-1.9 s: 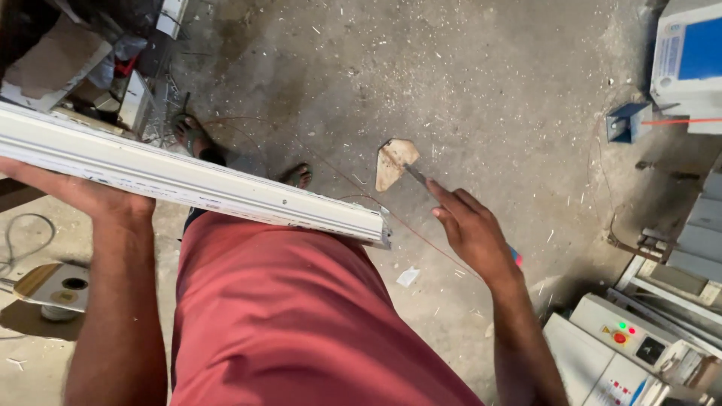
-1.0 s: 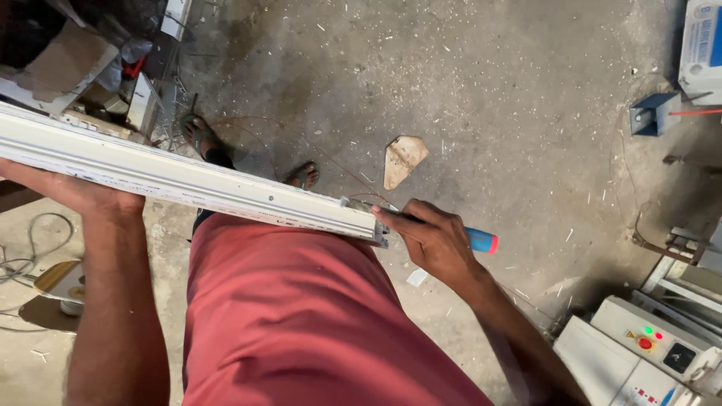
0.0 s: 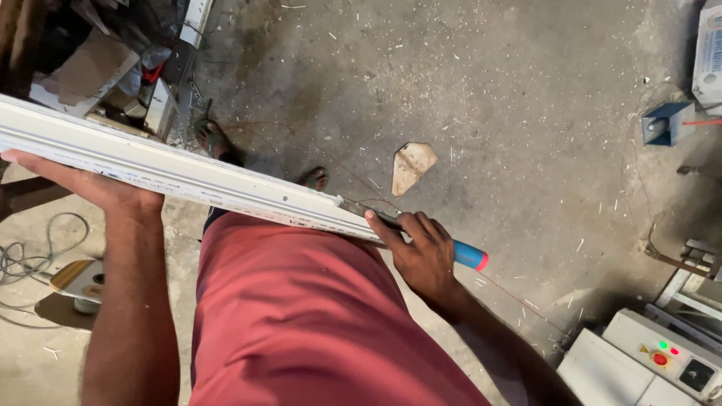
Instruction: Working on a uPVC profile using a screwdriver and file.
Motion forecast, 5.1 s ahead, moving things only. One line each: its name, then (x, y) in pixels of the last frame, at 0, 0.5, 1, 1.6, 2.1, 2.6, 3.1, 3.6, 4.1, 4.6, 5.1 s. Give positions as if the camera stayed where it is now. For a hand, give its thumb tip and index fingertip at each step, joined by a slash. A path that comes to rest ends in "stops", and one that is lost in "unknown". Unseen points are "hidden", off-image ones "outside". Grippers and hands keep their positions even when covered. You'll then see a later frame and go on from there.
long white uPVC profile: (194, 178) (193, 174) (191, 177) (188, 174) (177, 166) (168, 170) (189, 175) (191, 173) (185, 171) (193, 168) (196, 172)
flat file/chisel with blue and red handle: (411, 231) (393, 217) (394, 229) (346, 207) (326, 201) (350, 162) (436, 217) (369, 209) (454, 210) (429, 220) (433, 227)
left hand: (28, 171)/(35, 110) (27, 173)/(45, 111) (104, 162)/(29, 147) (32, 176)/(44, 119) (43, 174)/(62, 124) (35, 172)/(55, 124) (15, 173)/(38, 110) (7, 161)/(43, 97) (3, 165)/(33, 106) (6, 158)/(49, 96) (8, 156)/(60, 112)
right hand: (392, 232)/(366, 209) (377, 229)/(351, 202) (364, 234)/(347, 207) (330, 224)/(299, 190) (295, 194)/(296, 171) (345, 155)/(323, 137) (419, 210)/(414, 199) (344, 206)/(347, 187) (443, 198)/(434, 185) (409, 219)/(406, 186) (406, 226)/(392, 204)

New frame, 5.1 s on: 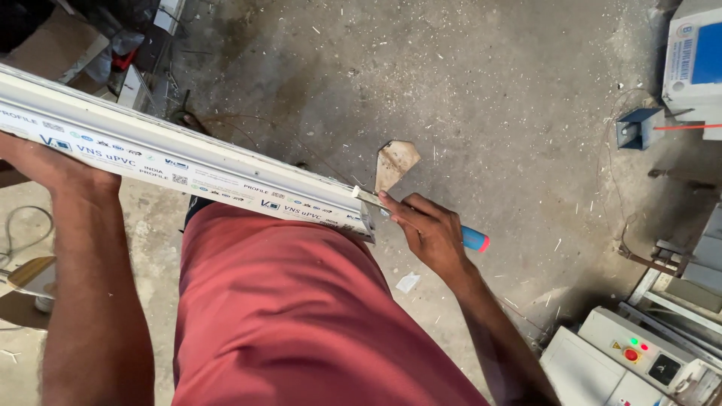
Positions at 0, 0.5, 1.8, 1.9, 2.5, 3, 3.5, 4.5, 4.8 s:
flat file/chisel with blue and red handle: (420, 218) (415, 216) (424, 230) (412, 220) (373, 203) (386, 185) (417, 216) (411, 217) (411, 224)
left hand: outside/(44, 92) outside/(45, 89) outside/(30, 75) outside/(47, 81) outside/(41, 81) outside/(36, 82) outside/(44, 86) outside/(49, 79) outside/(40, 72)
right hand: (394, 217)/(381, 194) (388, 216)/(375, 191) (396, 221)/(380, 198) (388, 217)/(371, 193) (349, 199)/(349, 183) (362, 179)/(371, 180) (398, 213)/(383, 187) (388, 214)/(369, 190) (385, 216)/(363, 193)

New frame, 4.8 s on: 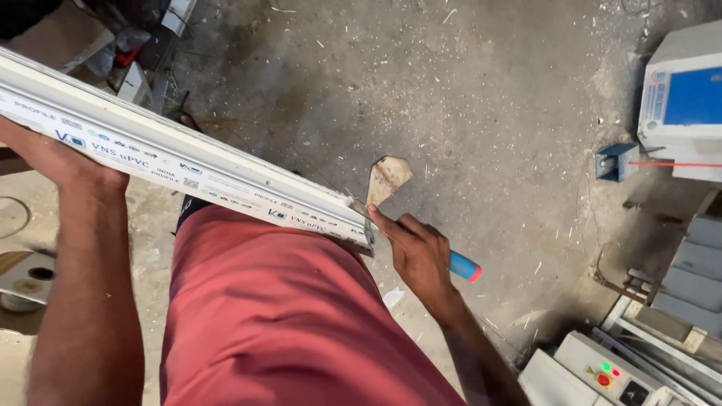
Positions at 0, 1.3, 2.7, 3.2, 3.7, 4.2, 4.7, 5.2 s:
long white uPVC profile: (186, 158) (176, 153) (183, 148) (186, 149) (177, 154) (173, 164) (171, 166) (167, 164)
flat file/chisel with blue and red handle: (414, 238) (399, 223) (340, 162) (370, 173) (375, 170) (377, 193) (342, 180) (337, 180)
left hand: outside/(43, 64) outside/(16, 65) outside/(25, 86) (7, 120)/(31, 88) (13, 114)/(51, 102) outside outside outside
right hand: (389, 228)/(369, 206) (376, 219)/(359, 190) (307, 169)/(320, 163) (345, 185)/(349, 173) (353, 172)/(367, 164) (362, 196)/(333, 175) (328, 183)/(297, 162) (322, 187)/(294, 165)

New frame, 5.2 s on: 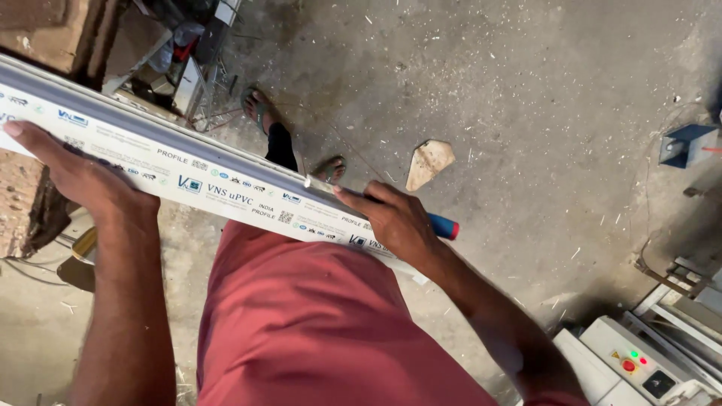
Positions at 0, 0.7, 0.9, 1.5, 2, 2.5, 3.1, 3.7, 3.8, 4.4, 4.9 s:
long white uPVC profile: (212, 178) (198, 178) (194, 177) (190, 180) (184, 177) (179, 177) (164, 179) (175, 165) (183, 163) (220, 164) (231, 173)
flat file/chisel with blue and red handle: (381, 206) (368, 207) (360, 204) (358, 208) (322, 191) (325, 200) (269, 157) (472, 191) (482, 208) (479, 222) (493, 238)
left hand: (18, 142)/(41, 119) (19, 149)/(48, 118) (27, 150)/(56, 122) (9, 149)/(35, 122) (12, 148)/(54, 119) (14, 148)/(48, 120) outside/(37, 127) (182, 117)/(174, 114) (185, 128)/(187, 121) (228, 106)/(229, 97) (385, 208)/(377, 200)
right hand: (365, 211)/(338, 191) (352, 210)/(323, 189) (346, 206)/(312, 184) (337, 208)/(307, 185) (314, 195)/(277, 172) (302, 201)/(266, 175) (255, 154)/(217, 120) (487, 164)/(475, 149) (499, 183)/(489, 165) (498, 198)/(488, 185) (514, 222)/(510, 203)

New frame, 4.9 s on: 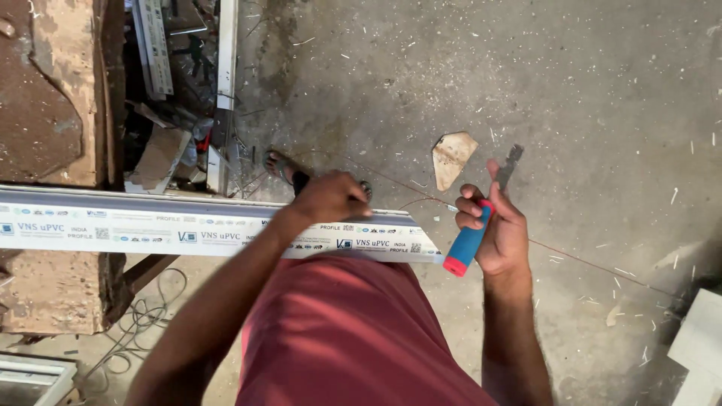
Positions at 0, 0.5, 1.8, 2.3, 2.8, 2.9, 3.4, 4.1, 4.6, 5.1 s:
long white uPVC profile: (220, 227) (221, 228) (216, 227) (216, 226) (208, 224) (202, 224) (204, 228) (184, 222) (218, 226) (239, 237)
flat file/chisel with blue and red handle: (486, 209) (438, 216) (436, 216) (430, 206) (343, 194) (329, 192) (304, 158) (511, 180) (528, 223) (530, 235)
left hand: (369, 214)/(364, 209) (216, 169)/(214, 163) (162, 165)/(162, 168) (162, 167)/(162, 170) (159, 174)/(164, 170) (157, 171)/(163, 171) (139, 187)/(149, 182) (253, 185)/(260, 188) (299, 210)/(301, 202) (416, 201)/(416, 196)
right hand: (500, 186)/(494, 167) (428, 219)/(415, 192) (437, 220)/(394, 215) (429, 213)/(384, 214) (344, 205)/(300, 204) (325, 207)/(287, 204) (310, 167)/(268, 141) (518, 163)/(499, 144) (539, 204)/(522, 190) (543, 218)/(524, 201)

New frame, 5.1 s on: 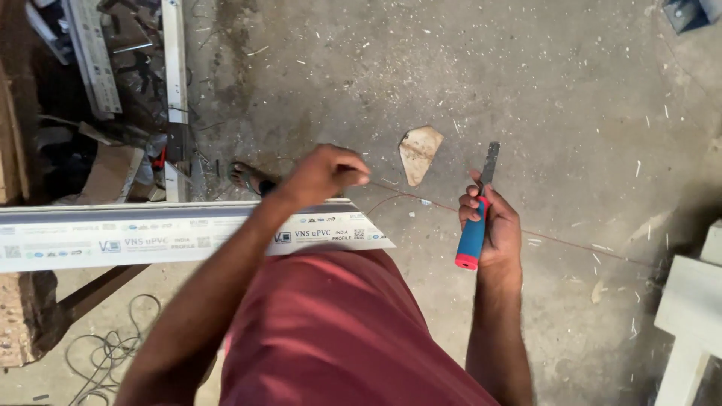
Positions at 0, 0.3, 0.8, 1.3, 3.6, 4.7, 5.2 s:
long white uPVC profile: (192, 231) (200, 232) (182, 233) (78, 233) hidden hidden (86, 228)
flat file/chisel with blue and red handle: (481, 206) (496, 217) (482, 204) (421, 160) (172, 191) (119, 205) (2, 199)
left hand: (367, 181)/(367, 178) (304, 208)/(306, 202) (369, 190)/(355, 193) (145, 204)/(136, 208) unknown
right hand: (489, 188)/(473, 175) (505, 200)/(495, 189) (487, 186)/(477, 175) (409, 164)/(399, 143) (186, 202)/(151, 195) (126, 218)/(106, 187) (15, 221)/outside

